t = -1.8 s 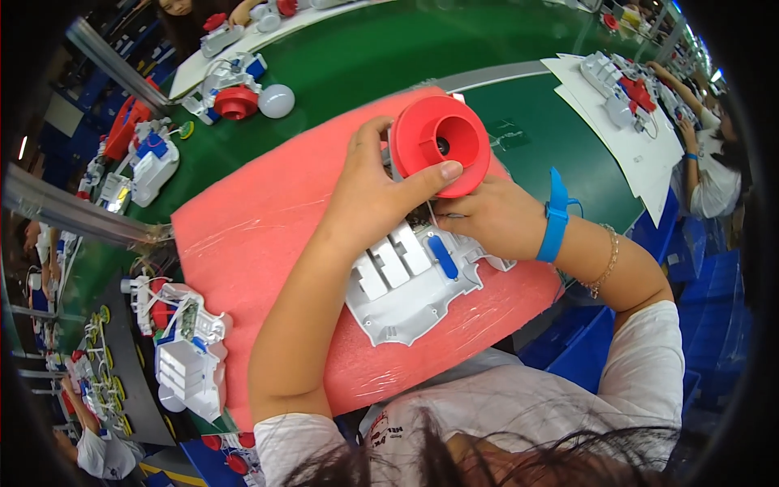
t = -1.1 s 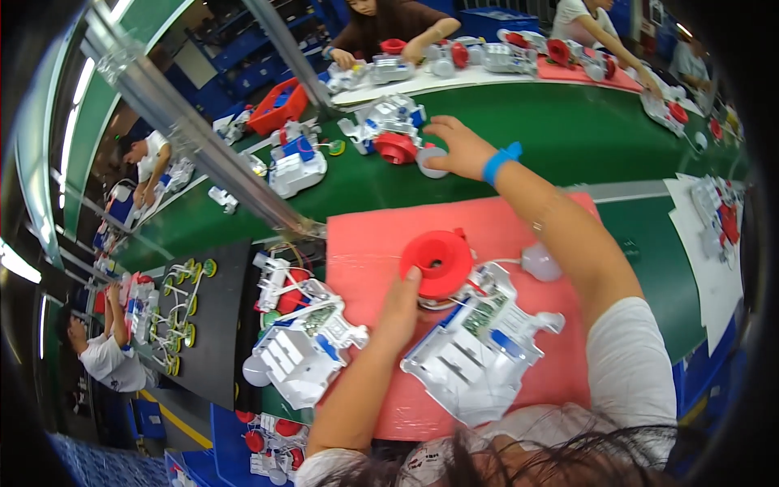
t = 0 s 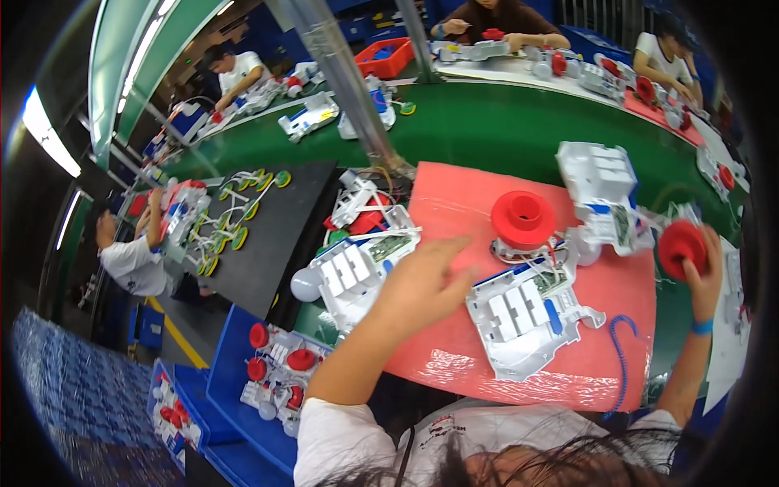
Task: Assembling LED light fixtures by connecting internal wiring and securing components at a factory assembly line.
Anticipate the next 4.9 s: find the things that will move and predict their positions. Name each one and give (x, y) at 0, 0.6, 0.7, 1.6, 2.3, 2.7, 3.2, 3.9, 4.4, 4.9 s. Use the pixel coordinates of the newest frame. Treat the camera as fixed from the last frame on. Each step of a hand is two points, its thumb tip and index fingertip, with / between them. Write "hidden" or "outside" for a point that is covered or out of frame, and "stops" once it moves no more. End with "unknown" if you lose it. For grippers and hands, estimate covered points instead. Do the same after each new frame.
white lamp housing with wired red reel and bulb: (531, 292) (531, 292) (531, 292) (515, 305) (515, 312) (525, 312) (535, 310) (478, 108) (575, 124) (617, 145)
white lamp housing with wired red reel and bulb: (615, 209) (631, 236) (631, 236) (631, 236) (631, 236) (631, 236) (631, 236) (631, 236) (618, 240) (571, 300)
yellow disc with green circuit board and cable: (240, 239) (240, 242) (236, 242) (735, 297) (633, 268) (588, 273) (553, 302) (592, 163) (595, 119) hidden
left hand: (471, 274)/(464, 240) (254, 240)/(241, 236) (249, 237)/(238, 236) (605, 236)/(596, 241) (533, 244)/(532, 251) (506, 276)/(504, 260) (510, 344)/(503, 284) (465, 96)/(451, 100) (573, 106)/(534, 93) (563, 298)/(572, 256)
right hand: (690, 262)/(702, 229) (703, 296)/(710, 283) (712, 305)/(719, 290) (543, 289)/(540, 285) (536, 299)/(532, 296) (534, 299)/(532, 293) (533, 302)/(528, 293) (651, 253)/(650, 235) (595, 296)/(596, 285) (588, 366)/(585, 350)

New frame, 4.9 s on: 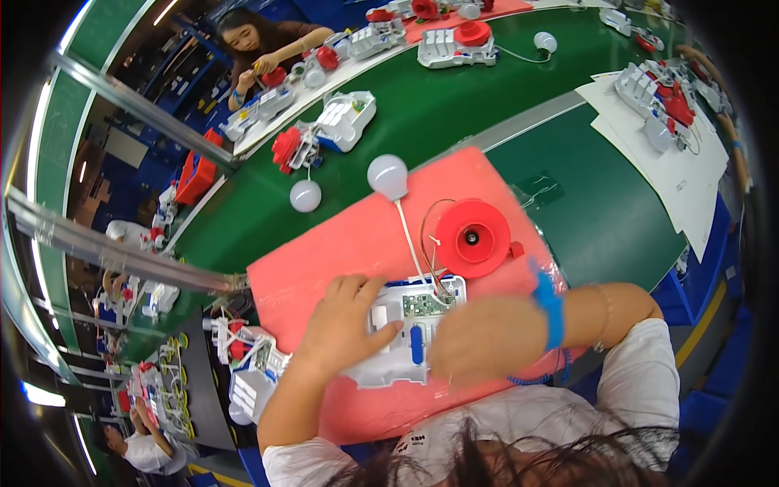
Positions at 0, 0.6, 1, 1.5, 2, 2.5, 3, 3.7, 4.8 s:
white lamp housing with wired red reel and bulb: (416, 310) (408, 336) (412, 333) (419, 349) (415, 341) (414, 349) (419, 350) (426, 353) (430, 352)
left hand: (396, 325)/(381, 279) (356, 283)/(351, 261) (368, 283)/(333, 230) (365, 259)/(371, 246) (376, 285)/(340, 235) (381, 282)/(322, 243) (399, 299)/(342, 254) (412, 303)/(368, 259) (418, 306)/(376, 270)
right hand: (464, 370)/(448, 360) (416, 235)/(404, 201) (405, 218)/(380, 215) (408, 216)/(393, 216) (427, 203)/(390, 221) (458, 347)/(467, 338) (451, 342)/(444, 334) (456, 330)/(440, 323) (458, 330)/(440, 322)

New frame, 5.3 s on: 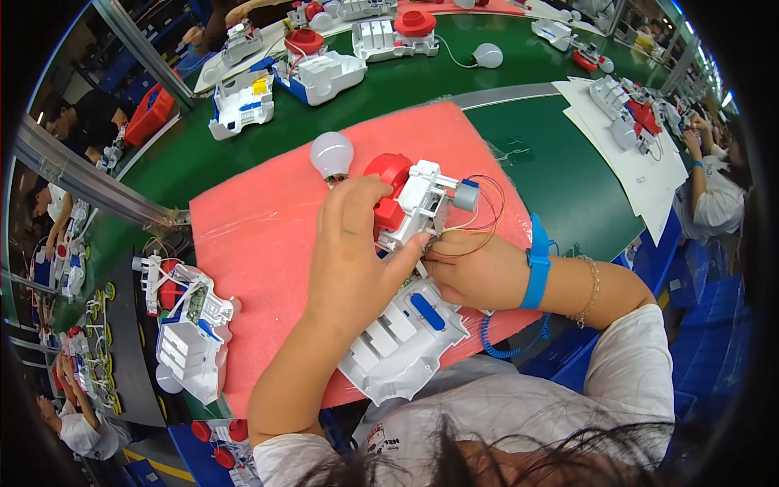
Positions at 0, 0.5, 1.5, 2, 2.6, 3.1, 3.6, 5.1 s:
white lamp housing with wired red reel and bulb: (408, 292) (410, 305) (365, 273) (356, 275) (363, 277) (372, 271) (378, 262) (373, 260)
white lamp housing with wired red reel and bulb: (397, 37) (397, 37) (397, 37) (363, 51) (510, 129) stops
left hand: (414, 238)/(386, 186) (415, 247)/(392, 193) (331, 235)/(280, 198) (336, 240)/(295, 202) (335, 222)/(284, 188) (362, 183)/(299, 154) (363, 195)/(289, 144) (382, 177)/(337, 125)
right hand: (446, 282)/(436, 272) (438, 280)/(420, 267) (405, 87)/(386, 72) (402, 75)/(407, 66) (551, 179)/(557, 167) (404, 246)/(394, 227) (442, 198)/(432, 168) (460, 281)/(445, 277)

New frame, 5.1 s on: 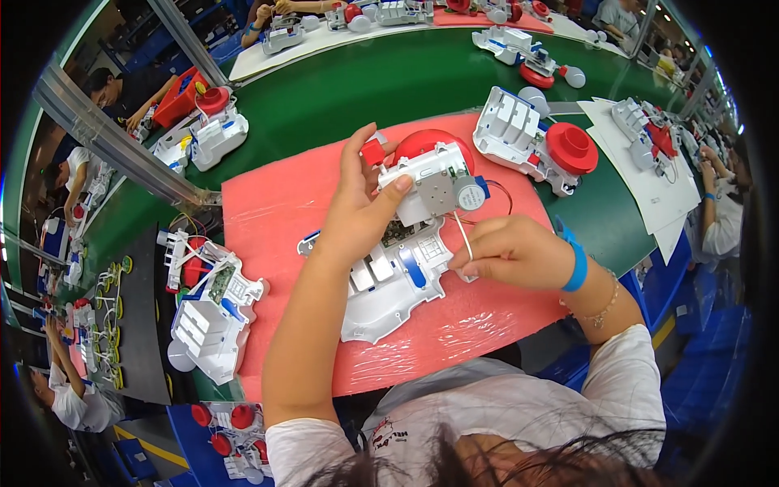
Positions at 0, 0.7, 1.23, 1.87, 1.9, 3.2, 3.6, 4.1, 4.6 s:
white lamp housing with wired red reel and bulb: (396, 250) (366, 246) (379, 251) (382, 253) (383, 253) (380, 255) (368, 259) (374, 257) (374, 257)
yellow disc with green circuit board and cable: hidden hidden hidden hidden hidden hidden hidden (95, 298) (115, 177)
left hand: (409, 177)/(370, 128) (390, 185)/(359, 137) (347, 211)/(325, 176) (356, 221)/(347, 182) (356, 221)/(346, 182) (361, 216)/(349, 178) (295, 244)/(282, 209) (129, 296)/(126, 294) (155, 222)/(161, 216)
right hand: (470, 273)/(457, 269) (417, 262)/(407, 264) (412, 237)/(403, 234) (426, 237)/(420, 230) (426, 237)/(419, 230) (447, 240)/(420, 234) (456, 236)/(437, 233) (525, 191)/(517, 186) (430, 254)/(411, 237)

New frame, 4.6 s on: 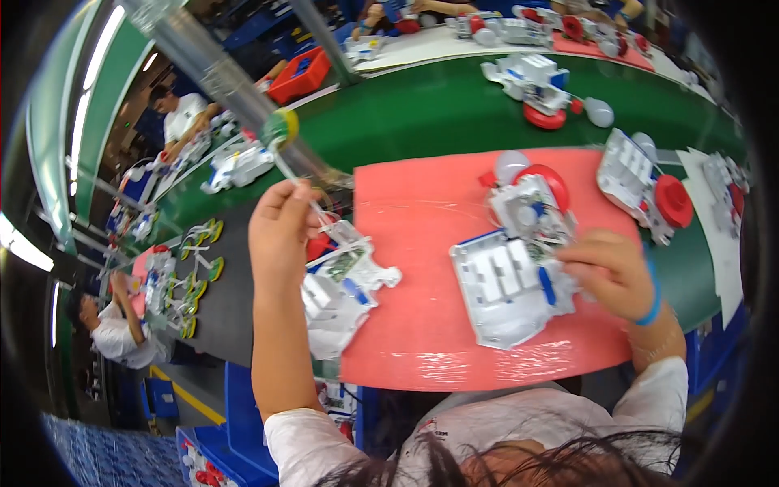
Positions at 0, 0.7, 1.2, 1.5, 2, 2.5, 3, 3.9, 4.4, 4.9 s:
white lamp housing with wired red reel and bulb: (517, 268) (516, 278) (515, 283) (512, 286) (519, 270) (466, 248) (353, 74) (449, 99) stops
white lamp housing with wired red reel and bulb: (531, 83) (531, 83) (531, 83) (531, 83) (531, 83) (467, 78) (531, 120) (591, 222) (584, 269) (575, 266)
yellow disc with green circuit board and cable: (281, 127) (575, 191) (561, 207) (550, 219) (587, 340) (498, 336) (377, 74) (505, 97) stops
left hand: (300, 187)/(305, 183) (546, 219)/(544, 209) (526, 219)/(526, 209) (516, 229)/(515, 218) (515, 299)/(516, 255) (453, 291)/(430, 238) (347, 87)/(329, 78) (549, 191)/(544, 167) (497, 301)/(467, 300) (586, 227)/(574, 176)
right hand: (575, 272)/(562, 254) (539, 260)/(534, 253) (537, 259)/(532, 256) (535, 260)/(528, 259) (581, 261)/(563, 258) (445, 126)/(453, 95) (563, 161)/(563, 133) (621, 319)/(621, 285) (616, 240)/(598, 239) (650, 191)/(640, 169)

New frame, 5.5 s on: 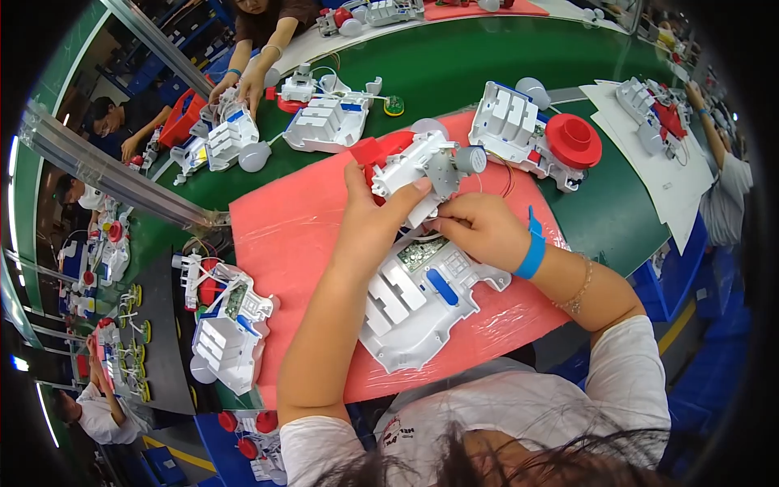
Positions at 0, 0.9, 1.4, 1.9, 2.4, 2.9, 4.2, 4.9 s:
left hand: (427, 178)/(385, 160) (442, 203)/(401, 151) (443, 204)/(401, 156) (447, 218)/(404, 159) (453, 227)/(409, 155) (438, 212)/(394, 152) unknown
right hand: (437, 228)/(434, 222) (450, 247)/(443, 238) (454, 250)/(445, 244) (471, 258)/(459, 252) (476, 260)/(461, 254) (451, 233)/(445, 232) (446, 257)/(439, 251) (453, 260)/(442, 257)

